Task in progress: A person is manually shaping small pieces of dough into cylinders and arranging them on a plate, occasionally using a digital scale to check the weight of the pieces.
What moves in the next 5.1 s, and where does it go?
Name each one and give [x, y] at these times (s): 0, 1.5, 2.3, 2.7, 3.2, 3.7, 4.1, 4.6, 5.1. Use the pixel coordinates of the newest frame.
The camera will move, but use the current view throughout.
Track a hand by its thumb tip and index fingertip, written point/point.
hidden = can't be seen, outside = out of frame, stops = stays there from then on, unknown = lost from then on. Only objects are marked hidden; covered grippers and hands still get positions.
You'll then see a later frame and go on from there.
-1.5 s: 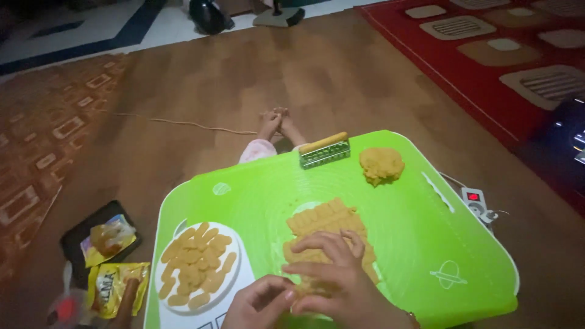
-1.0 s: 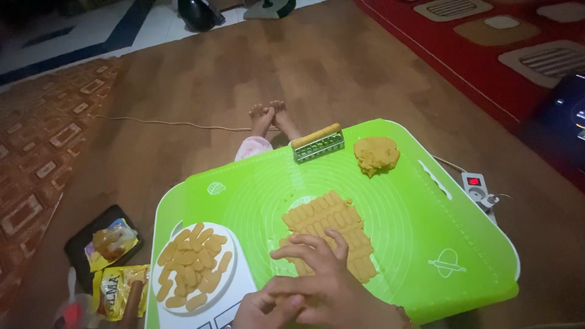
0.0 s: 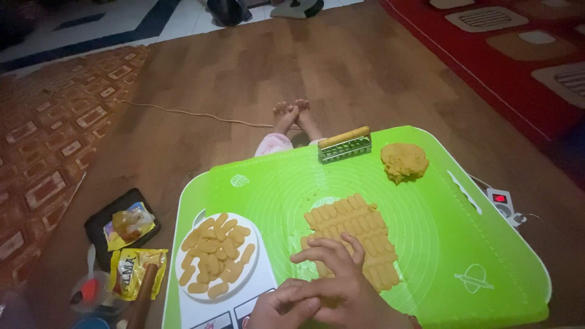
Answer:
left hand: [314, 306]/[320, 299] [301, 310]/[307, 298] [199, 254]/[202, 244] [197, 249]/[198, 236] [169, 269]/[174, 261] [172, 273]/[174, 263] [174, 274]/[177, 263] [202, 270]/[206, 257] [323, 283]/[322, 281]
right hand: [301, 310]/[290, 303] outside/[285, 303] [369, 242]/[368, 220] [402, 212]/[406, 189] [401, 174]/[403, 158] [363, 198]/[360, 196] [358, 199]/[361, 197] [359, 197]/[354, 190] [339, 278]/[333, 268]

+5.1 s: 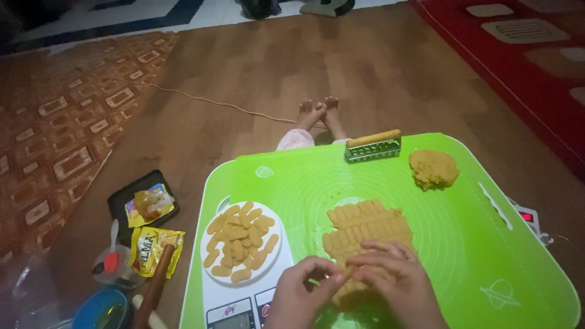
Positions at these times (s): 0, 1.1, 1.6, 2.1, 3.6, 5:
small oblong dough piece: [348, 271] [215, 237] hidden hidden hidden hidden
left hand: [341, 282]/[340, 280] [211, 250]/[207, 239] [194, 255]/[195, 251] [195, 249]/[198, 236] [272, 262]/[279, 252] [302, 285]/[302, 261]
right hand: [356, 278]/[351, 268] [373, 202]/[370, 196] [374, 205]/[373, 211] [393, 200]/[388, 190] [275, 282]/[273, 238] [296, 294]/[287, 282]

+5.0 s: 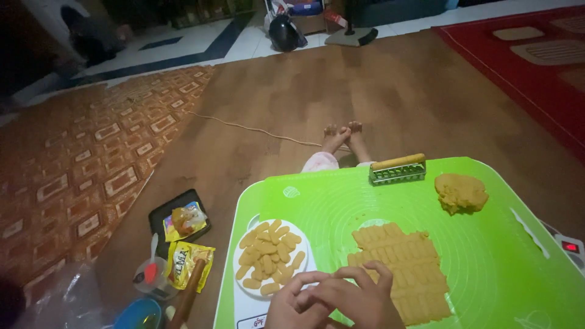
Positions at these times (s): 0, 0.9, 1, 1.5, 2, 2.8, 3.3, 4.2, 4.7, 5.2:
small oblong dough piece: hidden hidden hidden hidden hidden [384, 229] [360, 254] [342, 257] [337, 261] [330, 266]
left hand: [326, 305]/[327, 281] [268, 234]/[271, 234] [266, 233]/[266, 228] [267, 233]/[269, 232] [272, 241]/[275, 236] [331, 250]/[335, 242] [357, 263]/[360, 258] [343, 265]/[340, 258] [340, 272]/[332, 259] [335, 270]/[334, 264]
right hand: [320, 313]/[311, 300] [427, 229]/[425, 222] [420, 233]/[417, 230] [393, 230]/[387, 226] [395, 231]/[394, 237] [391, 230]/[384, 225] [366, 268]/[366, 239] [357, 271]/[353, 263] [354, 272]/[350, 263] [391, 240]/[385, 240]

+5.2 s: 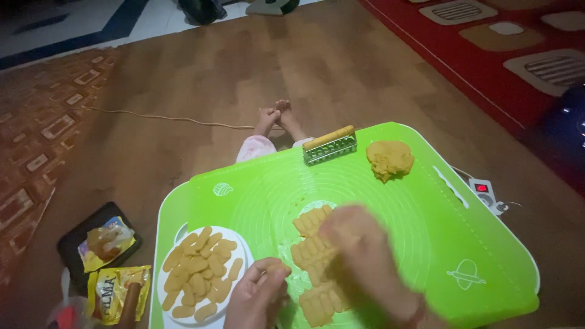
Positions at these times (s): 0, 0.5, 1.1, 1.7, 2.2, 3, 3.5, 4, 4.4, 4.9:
small oblong dough piece: [277, 268] [285, 272] [297, 277] [303, 291] [308, 302] [313, 301] [315, 305] [323, 310] hidden hidden
left hand: [282, 273]/[282, 265] [286, 267]/[286, 263] [301, 283]/[298, 274] [310, 300]/[289, 261] [297, 300]/[286, 268] [300, 306]/[292, 273] [285, 295]/[296, 278] [311, 314]/[300, 282] [219, 272]/[222, 264] [216, 240]/[223, 226]
right hand: [332, 231]/[327, 231] [395, 160]/[398, 164] [301, 285]/[299, 267] [292, 310]/[290, 290] [290, 319]/[286, 291] [295, 325]/[291, 302] [297, 322]/[297, 313] [307, 321]/[294, 317] [341, 265]/[337, 248] [368, 243]/[368, 228]

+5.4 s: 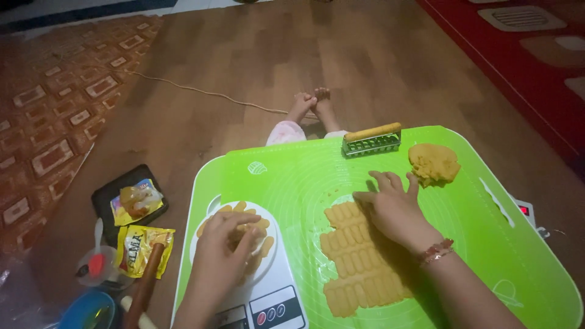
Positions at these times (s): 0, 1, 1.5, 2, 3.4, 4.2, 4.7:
small oblong dough piece: hidden [355, 232] [308, 238] [219, 221] hidden hidden hidden
left hand: [256, 233]/[258, 225] [326, 247]/[332, 238] [301, 246]/[304, 240] [209, 230]/[213, 224] [323, 253]/[326, 240] [221, 212]/[221, 199] [192, 239]/[197, 230]
right hand: [361, 205]/[358, 198] [375, 230]/[364, 218] [371, 207]/[361, 194] [356, 212]/[349, 204] [341, 251]/[334, 235] [371, 211]/[364, 206] [344, 211]/[341, 209]

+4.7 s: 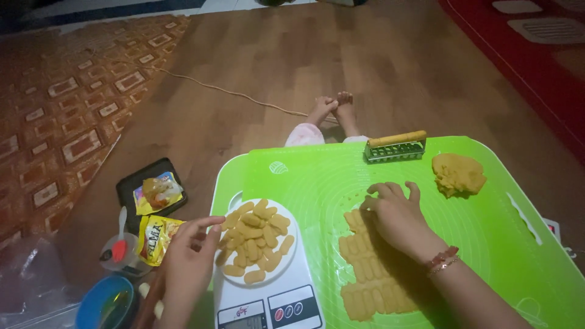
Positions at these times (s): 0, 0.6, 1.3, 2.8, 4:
left hand: [218, 233]/[223, 225] [268, 238]/[275, 229] [290, 247]/[295, 238] [239, 273]/[244, 265] [243, 280]/[249, 273]
right hand: [369, 217]/[365, 215] [368, 220]/[368, 214] [365, 224]/[355, 211] [373, 225]/[369, 233] [380, 223]/[362, 213]

